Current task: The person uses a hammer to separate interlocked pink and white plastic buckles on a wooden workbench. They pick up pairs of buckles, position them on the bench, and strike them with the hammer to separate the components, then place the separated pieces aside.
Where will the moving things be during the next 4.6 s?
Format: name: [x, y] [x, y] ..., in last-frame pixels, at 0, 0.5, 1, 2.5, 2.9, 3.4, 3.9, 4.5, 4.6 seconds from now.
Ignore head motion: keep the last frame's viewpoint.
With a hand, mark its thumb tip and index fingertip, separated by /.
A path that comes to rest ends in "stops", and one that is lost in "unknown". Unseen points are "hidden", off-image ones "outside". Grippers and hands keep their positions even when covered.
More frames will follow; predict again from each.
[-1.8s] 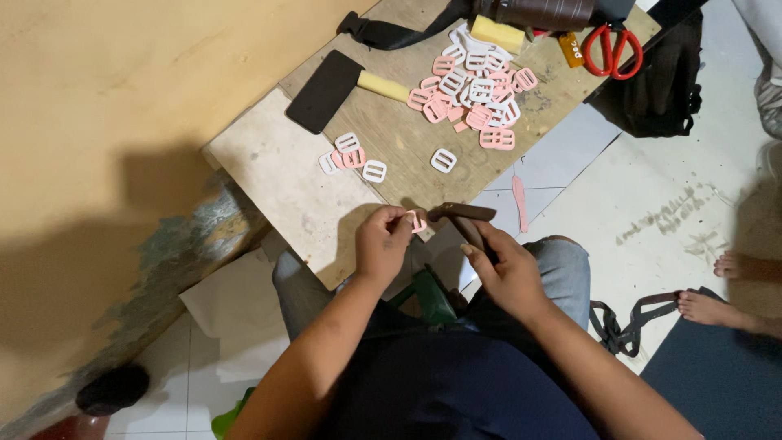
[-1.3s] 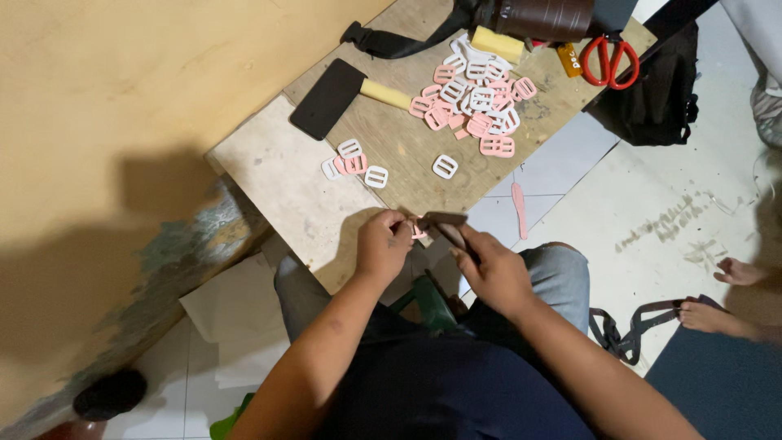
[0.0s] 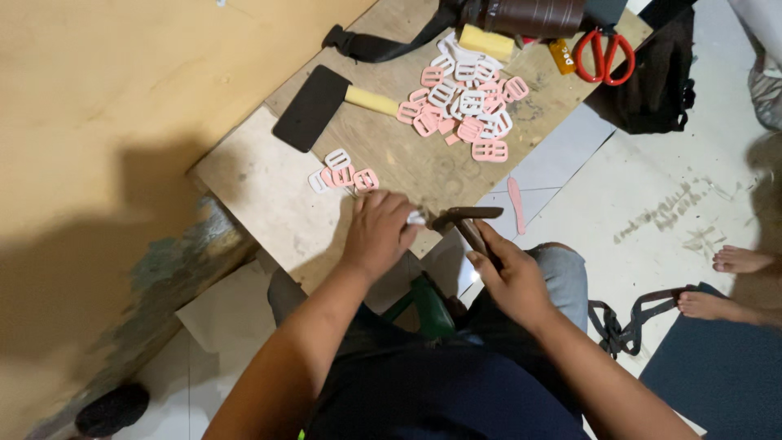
hammer with dark wooden handle: [470, 230] [456, 249] [455, 244] [459, 241] [455, 230] [452, 237] [436, 231] [439, 246] [436, 238]
white and pink plastic buckle: [415, 219] [414, 247] [419, 246] [418, 239] [419, 237] [415, 233] [414, 235] [411, 221] [411, 221]
left hand: [416, 228]/[415, 209] [419, 255]/[410, 238] [417, 260]/[411, 242] [409, 232]/[407, 226] [420, 246]/[410, 228] [409, 248]/[413, 237] [404, 247]/[411, 238] [409, 249]/[390, 229] [409, 249]/[390, 228]
right hand: [471, 256]/[477, 220] [460, 272]/[464, 247] [460, 272]/[465, 240] [460, 267]/[467, 237] [460, 258]/[465, 222] [455, 259]/[462, 233] [442, 254]/[448, 222] [443, 265]/[445, 235] [444, 263]/[447, 234]

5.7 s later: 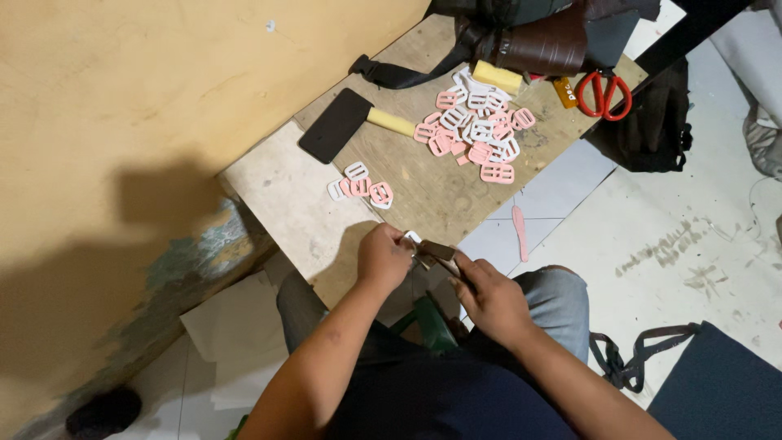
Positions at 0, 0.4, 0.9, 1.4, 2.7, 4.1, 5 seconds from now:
hammer with dark wooden handle: [445, 260] [446, 254] [455, 245] [451, 249] [460, 229] [455, 224] [456, 223]
white and pink plastic buckle: [412, 240] [415, 251] [419, 246] [420, 247] [417, 241] [372, 191] [372, 191]
left hand: [410, 240]/[403, 244] [413, 240]/[406, 248] [409, 240]/[414, 236] [422, 258]/[414, 244] [413, 252]/[406, 243] unknown
right hand: [456, 285]/[456, 253] [455, 278]/[457, 248] [458, 271]/[464, 240] [458, 276]/[462, 244] [461, 257]/[470, 224] [453, 243]/[467, 212] [456, 243]/[470, 213]

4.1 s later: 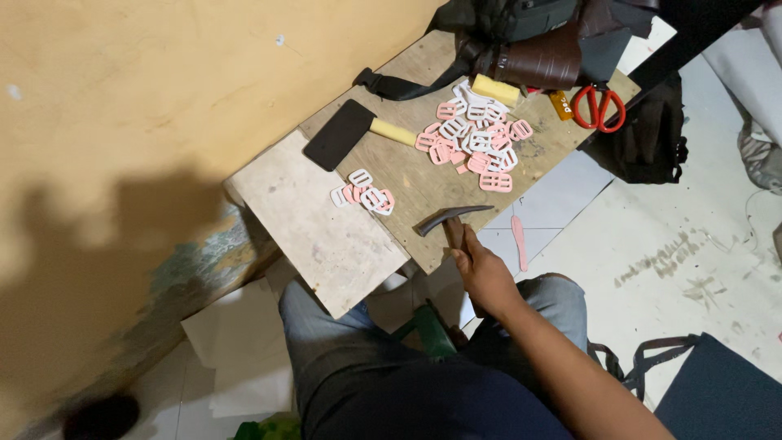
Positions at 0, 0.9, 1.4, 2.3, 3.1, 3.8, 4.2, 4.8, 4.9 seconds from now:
hammer with dark wooden handle: [455, 231] [456, 230] [455, 230] [454, 226] [454, 226] [457, 226] [442, 254] stops
pink plastic buckle: [490, 181] [490, 181] [490, 181] [491, 182] [427, 253] [414, 243] stops
right hand: [453, 250]/[466, 219] [456, 250]/[469, 220] [453, 248]/[467, 217] [483, 188]/[493, 181] [427, 250]/[433, 241] [453, 251]/[468, 245] [444, 276]/[453, 258] stops

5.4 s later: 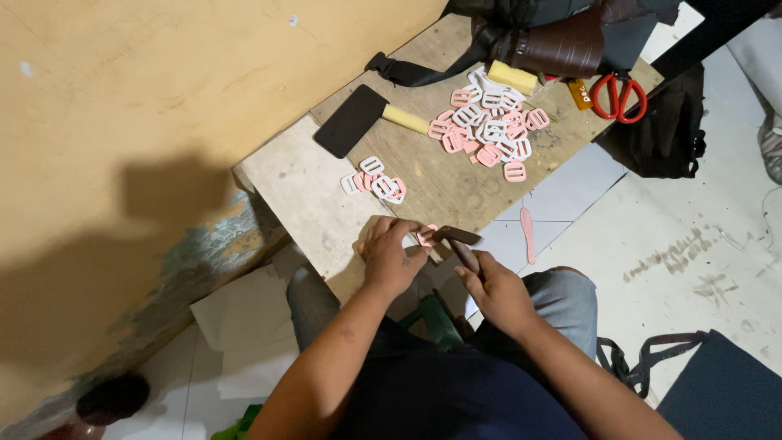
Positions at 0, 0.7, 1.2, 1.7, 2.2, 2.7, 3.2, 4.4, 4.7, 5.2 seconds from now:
hammer with dark wooden handle: [462, 249] [459, 235] [453, 243] [461, 238] [459, 253] [461, 262] [460, 244] [485, 222] [482, 223] [480, 227]
pink plastic buckle: [426, 236] [425, 237] [428, 235] [423, 232] [429, 242] [431, 244] [434, 242] [403, 207] [396, 189] [387, 185]
left hand: [424, 253]/[416, 230] [419, 248]/[421, 226] [428, 247]/[415, 233] [424, 247]/[417, 228] [427, 257]/[423, 233] [434, 263]/[426, 231] [425, 268]/[419, 232] [402, 224]/[402, 214] [390, 194]/[389, 184] [454, 168]/[460, 146]
right hand: [459, 270]/[471, 267] [455, 260]/[467, 261] [446, 259]/[460, 254] [455, 259]/[466, 251] [458, 276]/[470, 268] [459, 284]/[474, 280] [456, 269]/[468, 266] [478, 235]/[481, 247] stops

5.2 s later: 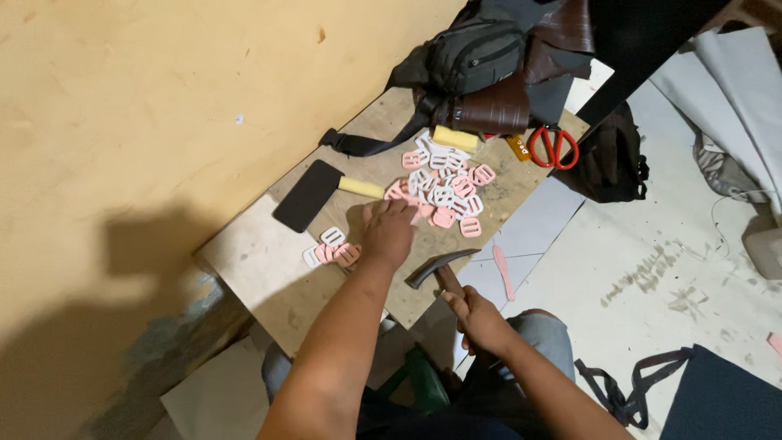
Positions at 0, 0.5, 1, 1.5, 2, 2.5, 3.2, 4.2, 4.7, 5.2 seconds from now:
hammer with dark wooden handle: [448, 279] [439, 265] [439, 268] [439, 268] [439, 268] [437, 265] [425, 302] [417, 296] [411, 289] [427, 292]
pink and white plastic buckle: hidden [389, 271] [407, 308] [418, 318] [408, 314] [395, 296] [395, 289] [390, 295] stops
left hand: [416, 224]/[418, 202] [390, 273]/[390, 266] [409, 315]/[409, 306] [410, 321]/[413, 310] [405, 320]/[402, 299] [392, 292]/[389, 282] [401, 303]/[395, 282] [399, 300]/[382, 290] stops
right hand: [444, 291]/[452, 300] [430, 274]/[443, 295] [415, 316]/[413, 297] [424, 321]/[417, 308] [412, 328]/[412, 314] [427, 289]/[442, 267] [428, 322]/[440, 305] [418, 318]/[432, 303] [419, 316]/[421, 282] [433, 318]/[437, 286]

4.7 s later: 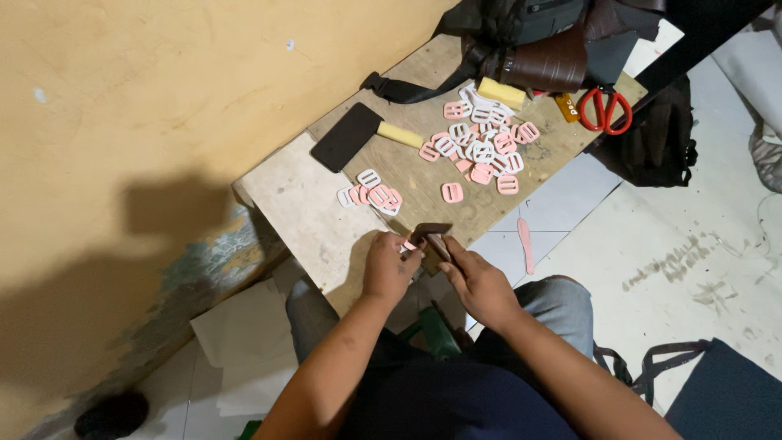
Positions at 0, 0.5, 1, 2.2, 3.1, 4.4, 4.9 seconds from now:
hammer with dark wooden handle: [437, 242] [453, 246] [444, 237] [445, 248] [437, 248] [445, 259] [453, 246]
left hand: [423, 250]/[405, 239] [424, 249]/[407, 239] [417, 256]/[408, 237] [416, 259]/[410, 233] [415, 277]/[422, 257] [412, 237]/[410, 243] [415, 246]/[410, 232]
right hand: [443, 268]/[448, 236] [457, 272]/[463, 242] [449, 263]/[454, 231] [450, 274]/[456, 243] [441, 271]/[447, 240] [452, 282]/[458, 250] [457, 274]/[463, 242]

